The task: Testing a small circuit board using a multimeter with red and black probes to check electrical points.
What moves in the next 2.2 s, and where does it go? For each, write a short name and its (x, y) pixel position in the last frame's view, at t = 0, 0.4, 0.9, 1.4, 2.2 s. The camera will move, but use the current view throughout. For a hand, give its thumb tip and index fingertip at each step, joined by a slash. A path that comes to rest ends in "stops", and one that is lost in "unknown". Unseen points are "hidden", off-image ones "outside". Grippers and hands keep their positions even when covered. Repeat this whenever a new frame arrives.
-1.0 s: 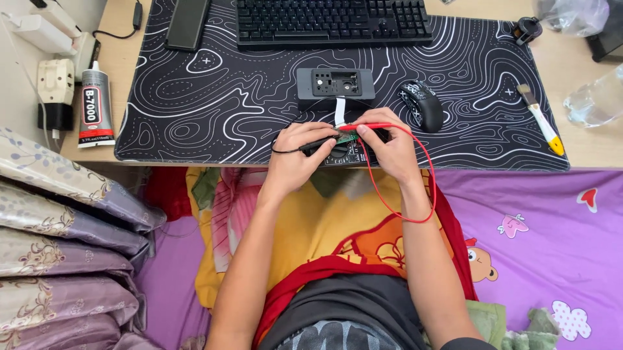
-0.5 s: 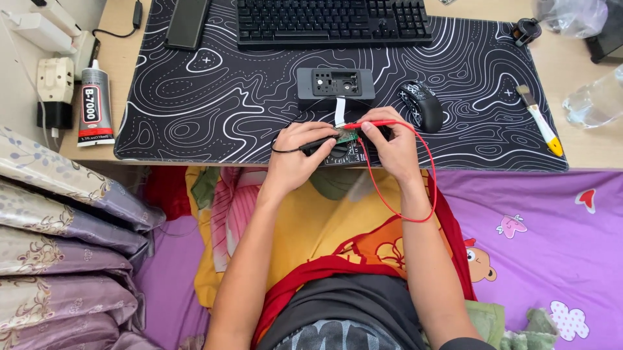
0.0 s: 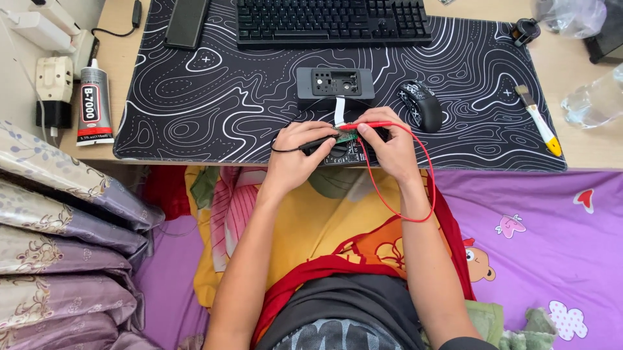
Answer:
red multimeter probe: (362, 125) (365, 124) (365, 124) (365, 125) (437, 85)
right hand: (359, 126)/(355, 122) (362, 124)/(358, 121) (362, 125)/(358, 122) (363, 125)/(358, 122) (415, 96)/(420, 81)

